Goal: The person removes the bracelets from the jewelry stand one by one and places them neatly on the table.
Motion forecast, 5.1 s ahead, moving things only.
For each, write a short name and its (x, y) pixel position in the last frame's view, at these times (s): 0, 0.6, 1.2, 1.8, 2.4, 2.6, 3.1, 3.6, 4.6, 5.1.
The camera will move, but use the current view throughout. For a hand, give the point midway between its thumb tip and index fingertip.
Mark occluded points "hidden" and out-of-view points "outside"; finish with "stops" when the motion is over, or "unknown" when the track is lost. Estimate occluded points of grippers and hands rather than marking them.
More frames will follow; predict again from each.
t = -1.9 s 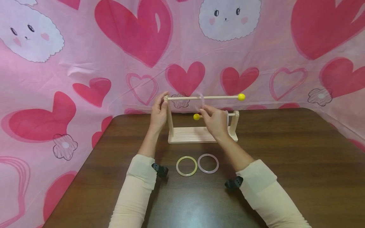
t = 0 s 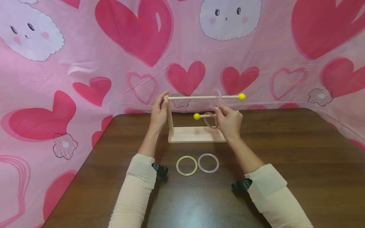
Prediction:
translucent pink bangle: (217, 99) (223, 100) (228, 101) (233, 101) (240, 101) (243, 101) (249, 99) (261, 98) (264, 108) (253, 117)
right hand: (216, 105) (222, 107) (227, 107) (232, 106) (240, 106) (242, 106) (251, 106) (261, 104) (270, 114) (260, 121)

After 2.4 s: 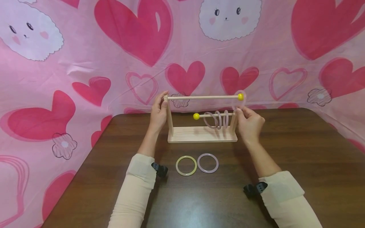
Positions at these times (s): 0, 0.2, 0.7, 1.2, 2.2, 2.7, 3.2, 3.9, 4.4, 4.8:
translucent pink bangle: (240, 101) (242, 101) (249, 99) (260, 98) (263, 108) (252, 117) (250, 123) (241, 140) (238, 147) (237, 152)
right hand: (239, 106) (242, 106) (250, 106) (261, 104) (270, 114) (260, 121) (257, 128) (251, 142) (247, 148) (246, 154)

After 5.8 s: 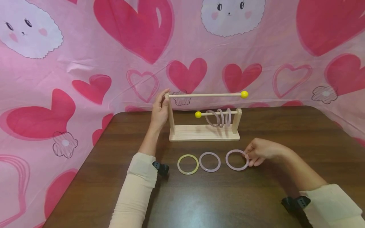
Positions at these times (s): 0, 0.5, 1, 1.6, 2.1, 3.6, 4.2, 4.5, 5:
translucent mauve bangle: (212, 118) (212, 118) (212, 118) (212, 118) (212, 118) (209, 118) (206, 118) (203, 117) (200, 118)
right hand: (246, 160) (246, 160) (240, 148) (228, 125) (222, 119) (215, 121) (212, 121) (210, 120) (209, 120)

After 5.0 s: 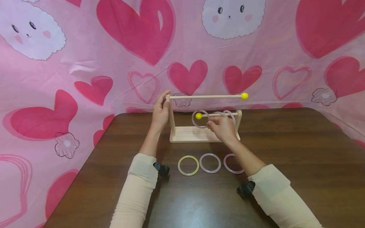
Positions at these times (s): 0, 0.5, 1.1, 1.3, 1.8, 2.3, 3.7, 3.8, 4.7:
translucent mauve bangle: (201, 119) (203, 118) (207, 119) (210, 118) (214, 119) (220, 119) (234, 121) (235, 121) (240, 130)
right hand: (209, 122) (213, 120) (218, 119) (220, 119) (225, 120) (230, 120) (245, 123) (246, 123) (251, 132)

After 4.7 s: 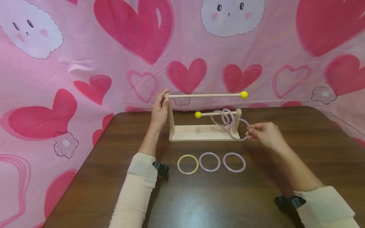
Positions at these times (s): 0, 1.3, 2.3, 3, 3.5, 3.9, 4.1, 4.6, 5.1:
translucent mauve bangle: (240, 129) (251, 144) (260, 161) stops
right hand: (251, 130) (261, 143) (271, 160) (271, 161) (273, 160) (272, 157) (269, 152) (256, 133) (241, 123)

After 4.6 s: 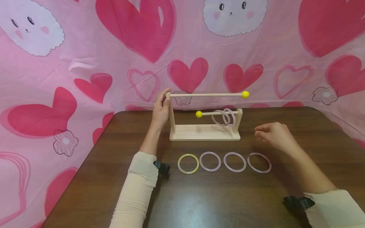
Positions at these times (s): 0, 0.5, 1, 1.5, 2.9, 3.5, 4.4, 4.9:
pale pink bangle: (220, 117) (220, 117) (220, 117) (220, 117) (218, 117) (216, 116) (210, 116) (207, 116)
right hand: (257, 133) (242, 123) (233, 122) (231, 121) (226, 119) (224, 118) (217, 118) (214, 118)

